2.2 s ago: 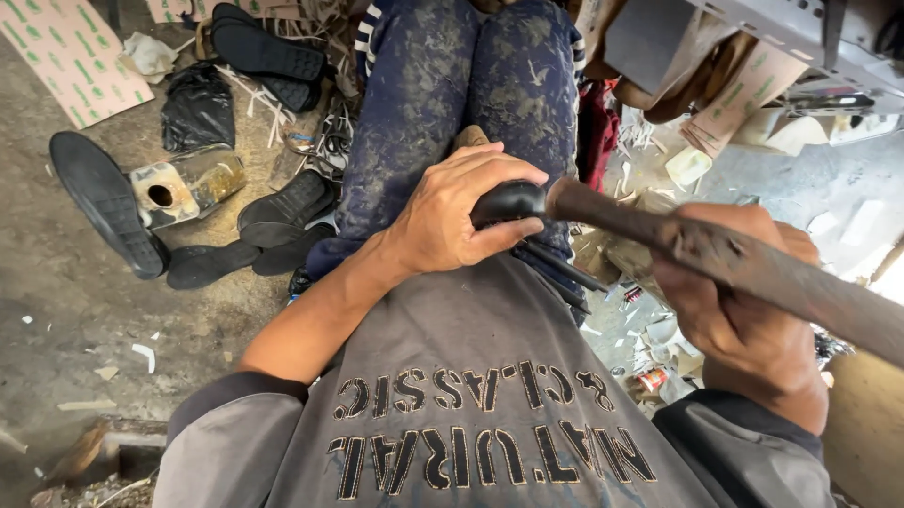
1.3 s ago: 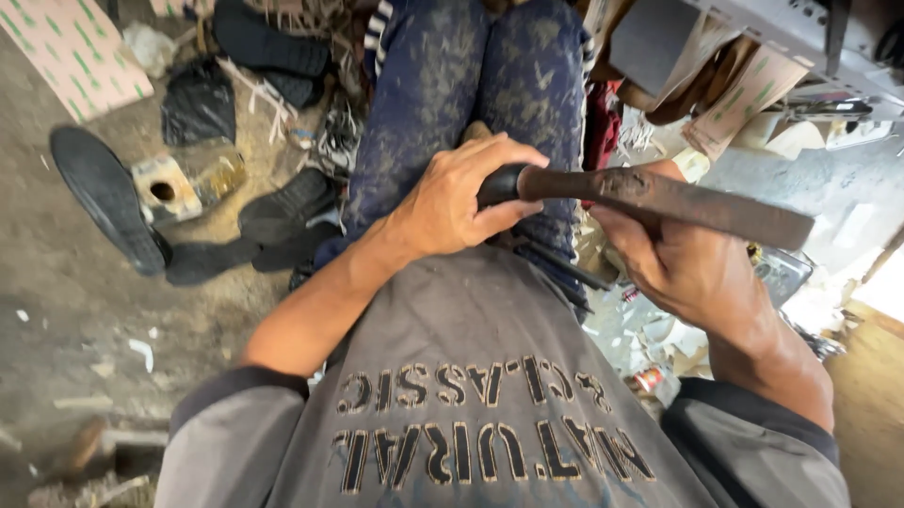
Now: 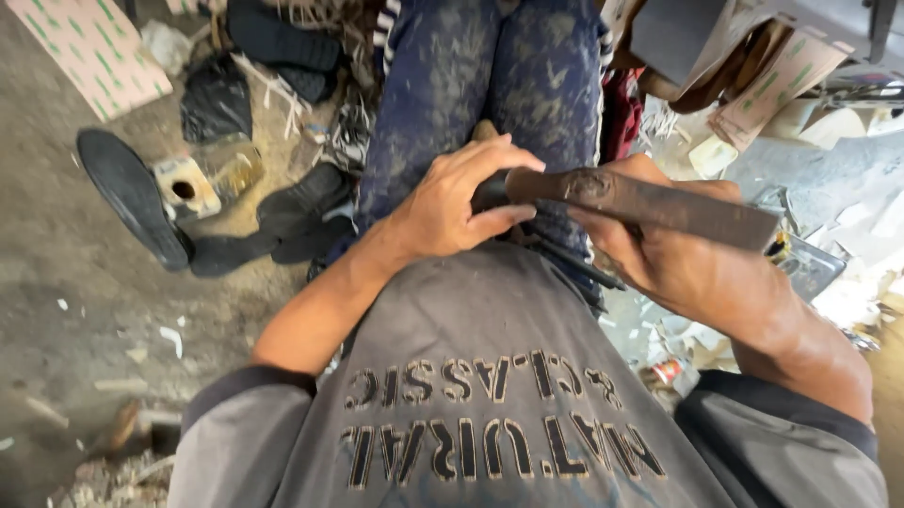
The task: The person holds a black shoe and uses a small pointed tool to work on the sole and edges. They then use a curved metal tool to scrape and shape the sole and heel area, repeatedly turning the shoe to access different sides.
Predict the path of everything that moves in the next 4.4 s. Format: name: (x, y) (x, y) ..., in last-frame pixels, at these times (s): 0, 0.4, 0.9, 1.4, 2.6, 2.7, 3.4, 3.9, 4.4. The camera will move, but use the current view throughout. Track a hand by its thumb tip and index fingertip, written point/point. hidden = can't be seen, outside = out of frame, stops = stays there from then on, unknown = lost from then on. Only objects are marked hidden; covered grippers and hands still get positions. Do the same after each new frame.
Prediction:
black shoe on a wooden last: (490, 186) (495, 188) (479, 186) (443, 185) (417, 177) (410, 166) (406, 164) (411, 164) (496, 182)
cobbler's hammer with wooden handle: (621, 198) (738, 189) (683, 194) (592, 186) (585, 195) (509, 200) (501, 196) (529, 172) (658, 148)
left hand: (532, 211)/(537, 166) (514, 213)/(524, 170) (487, 205)/(499, 161) (431, 210)/(442, 157) (315, 108)/(397, 145) (314, 95)/(400, 133) (306, 96)/(372, 124) (311, 90)/(378, 124) (527, 205)/(528, 143)
right hand: (584, 224)/(609, 173) (684, 195)/(687, 192) (654, 195)/(622, 244) (557, 185)/(569, 181) (561, 198)/(573, 184) (485, 203)/(495, 186) (473, 210)/(481, 189) (493, 185)/(500, 159) (629, 159)/(618, 164)

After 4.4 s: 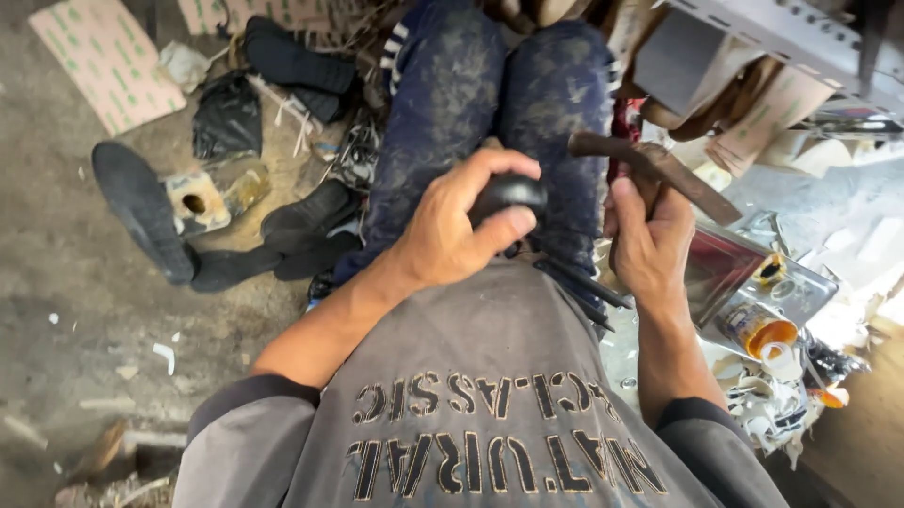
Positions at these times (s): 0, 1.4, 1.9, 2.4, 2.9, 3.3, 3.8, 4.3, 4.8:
black shoe on a wooden last: (506, 198) (534, 191) (535, 178) (520, 183) (517, 182) (520, 186) (535, 216) (501, 217) (512, 205)
cobbler's hammer with wooden handle: (653, 169) (745, 215) (733, 196) (662, 223) (675, 201) (749, 177) (745, 184) (697, 263) (700, 258)
left hand: (534, 219)/(535, 162) (601, 222)/(593, 188) (613, 216)/(601, 178) (609, 214)/(597, 178) (616, 203)/(598, 181) (604, 209)/(593, 182) (572, 248)/(580, 201) (539, 243)/(542, 197) (549, 232)/(545, 185)
right hand: (626, 179)/(616, 184) (662, 243)/(659, 222) (651, 221)/(663, 204) (627, 231)/(651, 223) (631, 213)/(644, 193) (692, 191)/(680, 203) (683, 186)/(668, 248) (619, 264)/(611, 228) (626, 244)/(624, 238)

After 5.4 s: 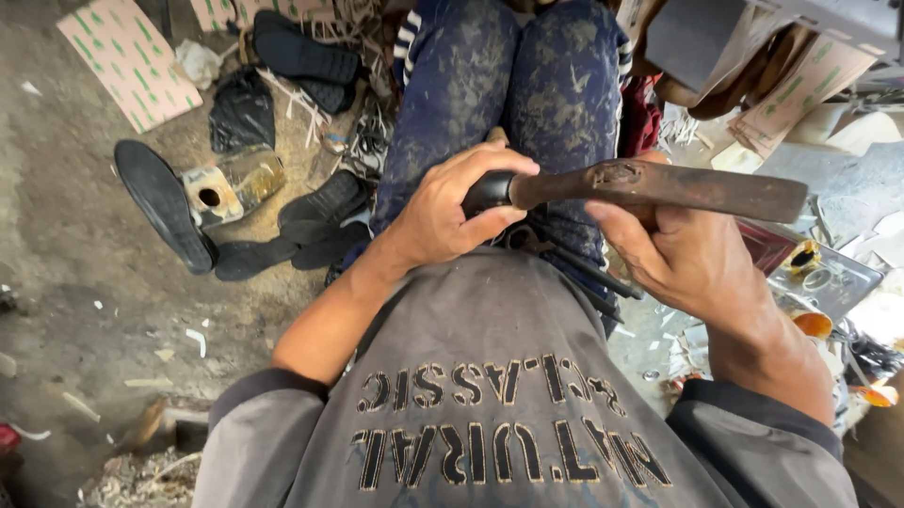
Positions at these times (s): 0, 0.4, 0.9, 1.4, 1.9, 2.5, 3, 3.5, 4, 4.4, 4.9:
black shoe on a wooden last: (490, 188) (490, 185) (477, 174) (482, 141) (514, 100) (528, 130) (530, 112) (534, 95) (533, 90) (534, 103) (522, 112)
cobbler's hammer with wooden handle: (636, 183) (684, 169) (681, 168) outside stops
flat steel knife: hidden hidden hidden hidden outside (826, 71) (570, 126) (565, 128) (582, 74) (586, 58) (576, 91)
left hand: (520, 209)/(529, 168) (506, 202)/(515, 163) (496, 192)/(501, 149) (486, 73)/(494, 58) (526, 87)/(535, 20) (555, 92)/(561, 49) (532, 49)/(560, 30) (510, 14)/(557, 30) (509, 11)/(555, 41) (503, 20)/(555, 38) (492, 20)/(557, 51)
right hand: (600, 210)/(602, 196) (640, 183)/(625, 226) (617, 177)/(598, 242) outside outside (827, 92)/(758, 121) (576, 147)/(571, 160) (569, 151)/(570, 169) (580, 94)/(581, 123) (584, 83)/(594, 115) (577, 116)/(586, 140)

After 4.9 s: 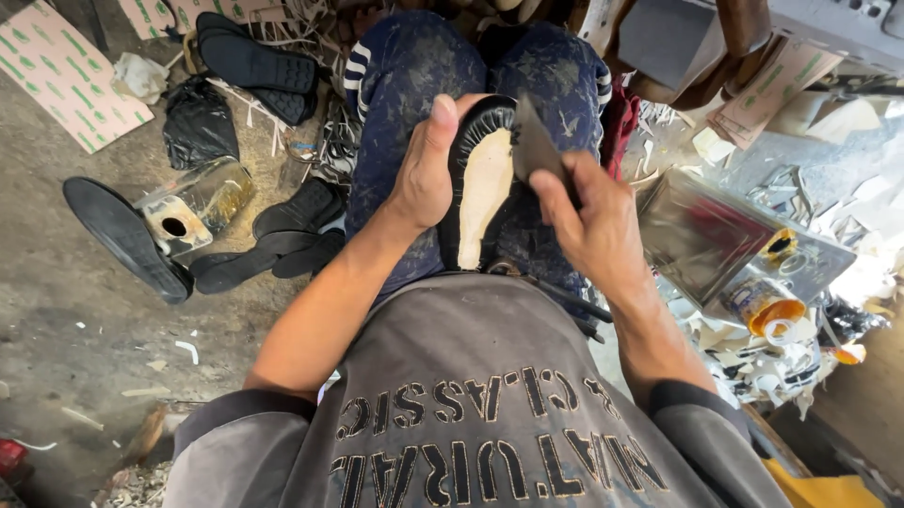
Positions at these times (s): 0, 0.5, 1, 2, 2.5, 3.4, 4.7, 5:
black shoe on a wooden last: (482, 183) (488, 183) (492, 183) (503, 189) (498, 179) (512, 199) (614, 179) (623, 176)
flat steel knife: (538, 150) (549, 132) (554, 120) (538, 126) (596, 202) hidden (704, 38) (704, 38)
left hand: (440, 103)/(516, 109) (453, 107)/(524, 111) (451, 105)/(534, 106) (450, 109)/(538, 123) (434, 101)/(539, 117) (523, 174)/(527, 108) (630, 196)/(647, 128) (638, 194)/(655, 127)
right hand: (539, 178)/(551, 196) (556, 160)/(571, 167) (556, 146)/(584, 143) (546, 142)/(575, 125) (610, 214)/(610, 206) unknown

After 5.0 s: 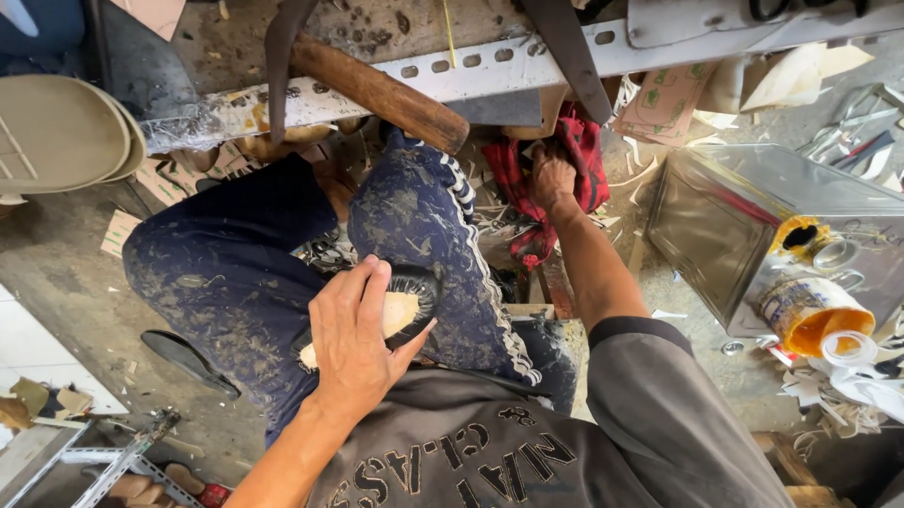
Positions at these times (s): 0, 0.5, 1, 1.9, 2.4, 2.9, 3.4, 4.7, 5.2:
black shoe on a wooden last: (379, 313) (367, 318) (320, 339) (296, 344) (307, 337) (313, 329) (314, 331) (300, 347) (305, 338)
red-handled scissors: hidden hidden (511, 311) (487, 331) (507, 338) (479, 319) (469, 310) (656, 144) hidden
left hand: (432, 308)/(388, 262) (425, 314)/(381, 262) (393, 336)/(358, 314) (371, 336)/(352, 344) (376, 332)/(354, 341) (390, 338)/(333, 335) (386, 333)/(357, 334) (368, 346)/(361, 338) (376, 337)/(354, 330)
right hand: (540, 163)/(540, 162) (570, 180)/(576, 174) (512, 312)/(515, 308) (424, 334)/(465, 310) (415, 342)/(462, 315) (413, 330)/(462, 307) (421, 321)/(458, 304) (610, 28)/(646, 69) (499, 203)/(518, 193)

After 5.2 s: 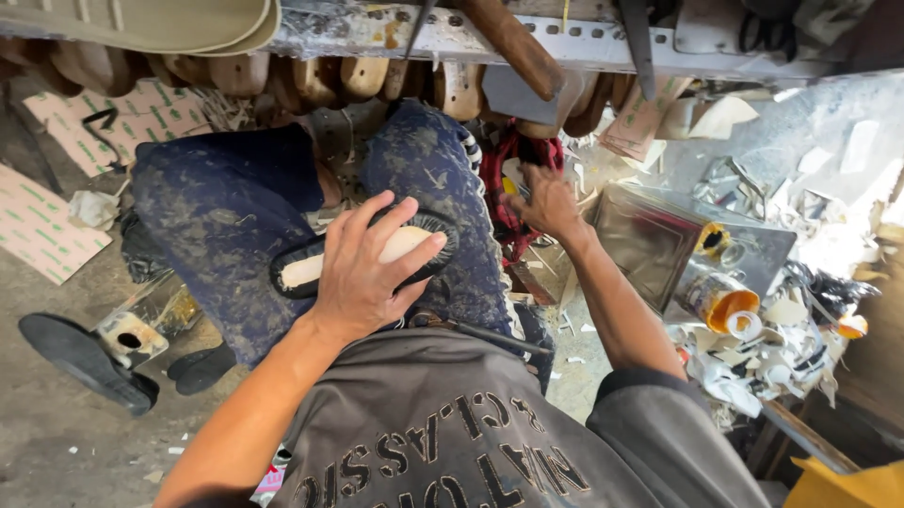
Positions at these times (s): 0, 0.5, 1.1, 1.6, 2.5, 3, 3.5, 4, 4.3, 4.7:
black shoe on a wooden last: (364, 257) (371, 257) (376, 251) (371, 262) (354, 265) (354, 258) (352, 264) (348, 273) (372, 279) (370, 284)
cobbler's hammer with wooden handle: (497, 35) (502, 56) (671, 303) (548, 234) (558, 268) (550, 254) (554, 232) (527, 250) (565, 229) (574, 268)
left hand: (427, 268)/(437, 238) (451, 267)/(399, 194) (456, 247)/(400, 198) (452, 254)/(398, 204) (448, 253)/(391, 185) (441, 246)/(372, 203) (439, 248)/(375, 207) (434, 249)/(362, 193) (441, 276)/(428, 234) (460, 274)/(430, 241)
right hand: (512, 176)/(523, 172) (494, 68)/(499, 43) (592, 341)/(567, 306) (503, 263)/(491, 226) (530, 286)/(525, 270) (579, 298)/(596, 299) (490, 249)/(485, 224) (500, 263)/(500, 289) (533, 244)/(534, 242) (536, 294)/(529, 293)

